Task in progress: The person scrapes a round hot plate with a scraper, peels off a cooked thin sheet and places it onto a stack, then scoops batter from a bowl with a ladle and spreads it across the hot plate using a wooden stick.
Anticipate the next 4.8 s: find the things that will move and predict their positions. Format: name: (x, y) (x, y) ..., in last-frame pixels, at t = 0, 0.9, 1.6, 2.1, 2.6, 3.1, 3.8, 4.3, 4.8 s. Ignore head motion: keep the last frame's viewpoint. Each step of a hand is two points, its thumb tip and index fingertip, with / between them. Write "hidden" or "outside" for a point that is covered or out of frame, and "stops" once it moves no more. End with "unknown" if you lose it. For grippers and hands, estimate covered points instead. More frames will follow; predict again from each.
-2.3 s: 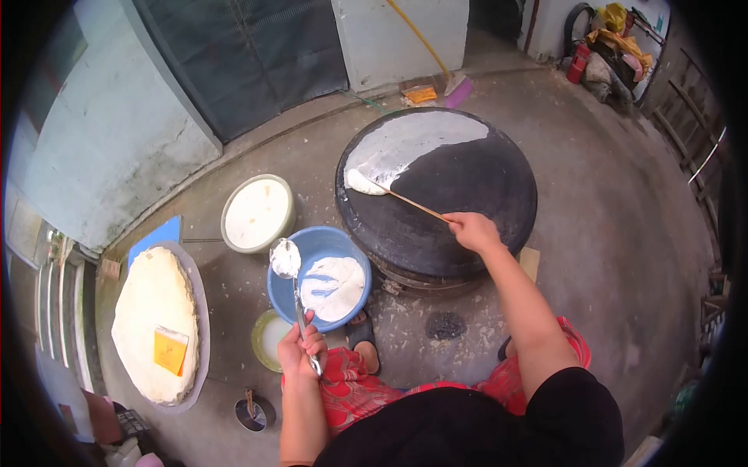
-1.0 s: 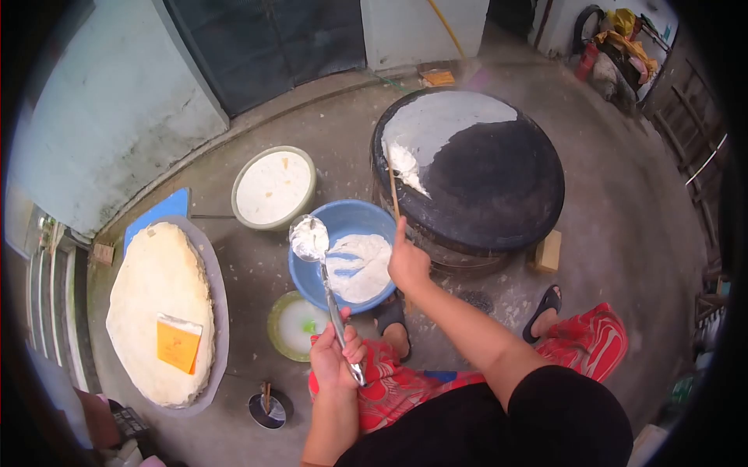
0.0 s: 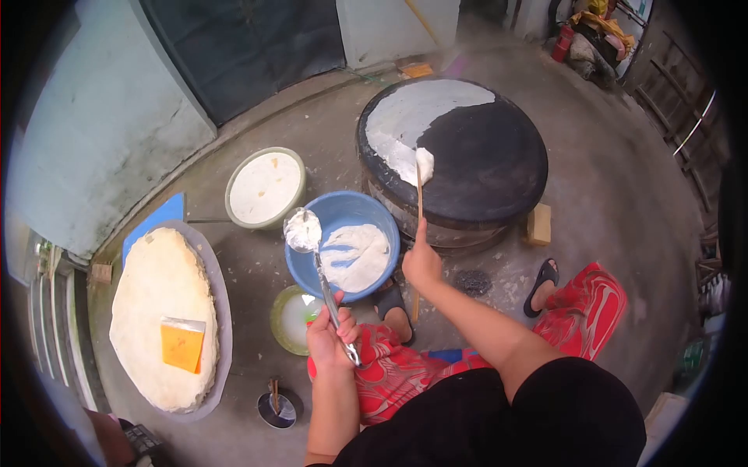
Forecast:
wooden spreading stick: (421, 207) (422, 215) (462, 232) (486, 229) (532, 203) (545, 182) (543, 178) (544, 139) (533, 123)
metal ladle: (325, 286) (333, 283) (347, 276) (360, 270) (370, 261) (380, 248) (389, 230) (390, 219) (394, 217)
left hand: (323, 306)/(339, 293) (330, 301)/(346, 290) (342, 292)/(359, 283) (352, 285)/(371, 275) (363, 278)/(382, 268) (374, 266)/(390, 255) (382, 246)/(399, 238) (385, 237)/(401, 228) (388, 235)/(404, 224)
right hand: (409, 250)/(424, 217) (429, 274)/(440, 238) (475, 277)/(480, 242) (501, 264)/(500, 240) (542, 242)/(540, 225) (561, 222)/(557, 205) (572, 199)/(566, 185) (561, 159)/(553, 147) (549, 143)/(540, 128)

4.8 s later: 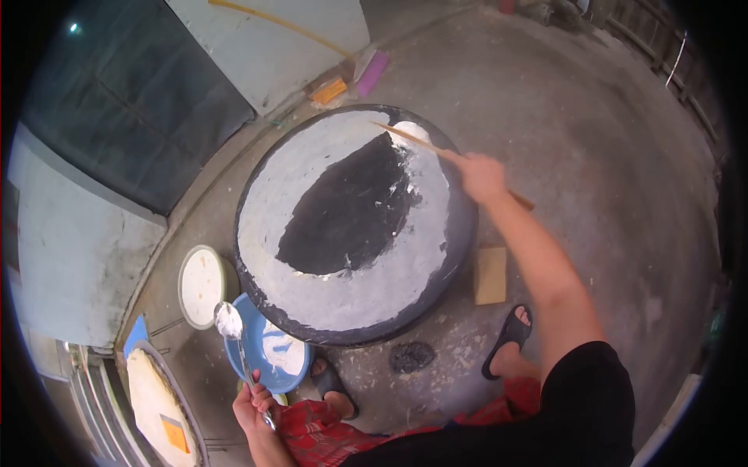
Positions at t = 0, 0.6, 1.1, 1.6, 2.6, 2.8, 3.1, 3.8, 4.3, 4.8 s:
wooden spreading stick: (442, 152) (417, 125) (425, 165) (415, 197) (343, 229) (341, 243) (325, 260) (319, 309) (347, 296) (387, 234)
metal ladle: (245, 365) (248, 362) (241, 373) (237, 383) (237, 392) (237, 393) (237, 393) (237, 399) stops
left hand: (243, 383)/(254, 372) (244, 382)/(255, 371) (240, 391)/(250, 382) (237, 400)/(246, 391) (237, 406)/(246, 398) stops
right hand: (475, 175)/(454, 158) (445, 158)/(436, 145) (436, 185)/(431, 183) (437, 216)/(435, 207) (377, 243)/(371, 233) (381, 254)/(371, 245) (362, 269)/(356, 259) (353, 326)/(333, 308) (380, 321)/(365, 301) (418, 279)/(410, 256)

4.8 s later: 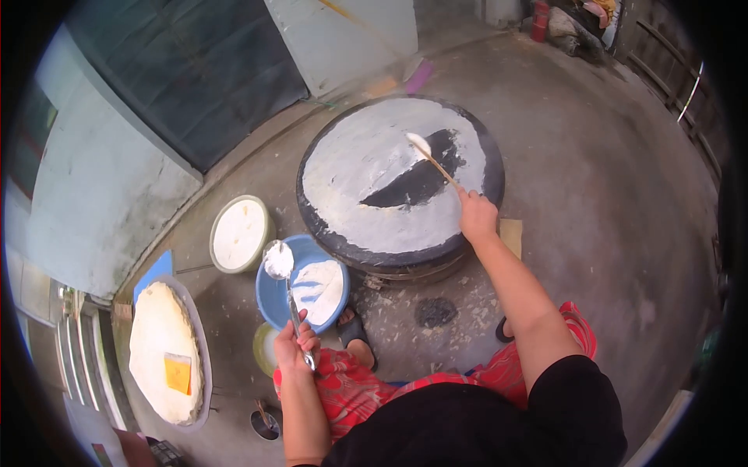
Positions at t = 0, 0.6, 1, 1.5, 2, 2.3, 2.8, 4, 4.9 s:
wooden spreading stick: (445, 175) (441, 192) (485, 180) (495, 176) (454, 196) (457, 206) (416, 220) (446, 234) (498, 211)
right hand: (465, 211)/(460, 194) (468, 224)/(467, 205) (496, 203)/(494, 192) (503, 192)/(498, 187) (478, 210)/(473, 203) (470, 219)/(465, 211) (440, 233)/(433, 225) (463, 271)/(460, 248) (506, 237)/(505, 225)

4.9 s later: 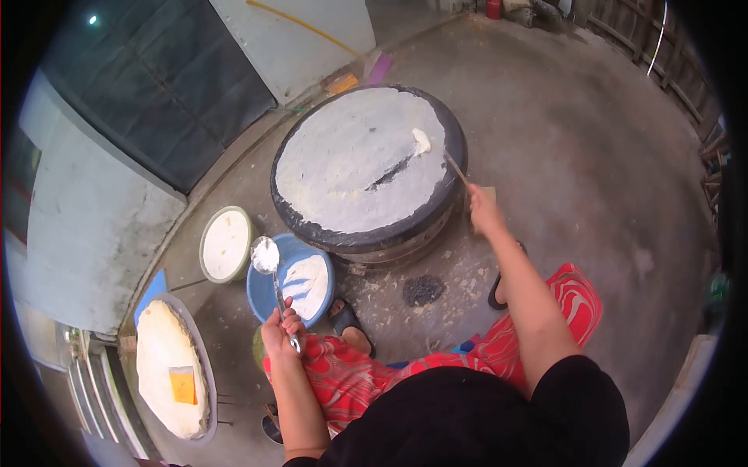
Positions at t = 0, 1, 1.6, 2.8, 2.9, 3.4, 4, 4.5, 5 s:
wooden spreading stick: (460, 175) (431, 208) (422, 224) (358, 277) (391, 256) (381, 234) (403, 182) (392, 171) (400, 175)
metal ladle: (279, 297) (278, 304) (315, 286) (237, 284) (239, 300) (288, 320) (280, 309) stops
left hand: (275, 308)/(288, 299) (272, 312)/(286, 306) (311, 300)/(325, 296) (237, 298)/(252, 287) (239, 311)/(252, 304) (292, 321)/(297, 322) (237, 250)/(243, 239) (303, 234)/(310, 228) (310, 234)/(319, 228)
right hand: (473, 199)/(471, 188) (456, 222)/(451, 215) (441, 248)/(437, 239) (397, 295)/(387, 283) (410, 277)/(398, 258) (402, 276)/(398, 241) (420, 203)/(417, 188) (412, 194)/(404, 181) (419, 188)/(412, 179)

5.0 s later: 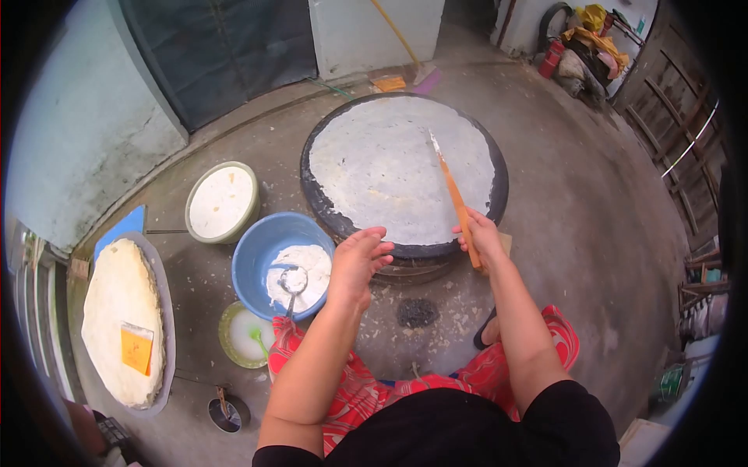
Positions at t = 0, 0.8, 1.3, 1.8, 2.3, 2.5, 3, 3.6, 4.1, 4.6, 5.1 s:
wooden spreading stick: (456, 201) (387, 212) (383, 214) (446, 191) (422, 182) (414, 171) (398, 163) (444, 179) (478, 205) (417, 200) (403, 186)
left hand: (375, 236)/(380, 231) (384, 234)/(392, 231) (377, 235)/(385, 231) (372, 236)/(379, 232) (378, 236)/(386, 234) (378, 235)/(388, 232) (378, 233)/(386, 231) (384, 239)/(392, 236) stops
right hand: (471, 220)/(463, 208) (404, 234)/(397, 225) (407, 242)/(399, 231) (458, 216)/(450, 208) (434, 195)/(425, 189) (424, 184)/(416, 181) (418, 188)/(413, 184) (451, 209)/(451, 200) (481, 227)/(476, 218) (434, 220)/(427, 212) (419, 216)/(417, 208)

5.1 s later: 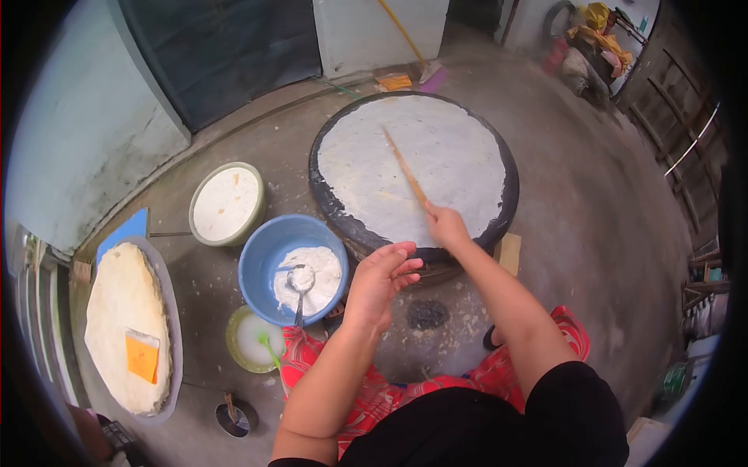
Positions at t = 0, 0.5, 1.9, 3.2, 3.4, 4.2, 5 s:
wooden spreading stick: (415, 187) (401, 218) (326, 273) stops
yellow scraper with metal blade: (143, 356) (143, 356) (136, 356) (497, 197) (535, 196) (469, 97) (304, 161)
left hand: (402, 251)/(409, 247) (399, 254)/(408, 249) (150, 364)/(146, 365) (311, 356)/(299, 333) (297, 359)/(282, 339) (322, 266)/(313, 253) (320, 269)/(310, 256)
right hand: (432, 218)/(430, 210) (447, 240)/(441, 227) (427, 344)/(425, 337) (505, 199)/(512, 191) (535, 193)/(546, 185) (482, 99)/(485, 85) (315, 145)/(295, 144)

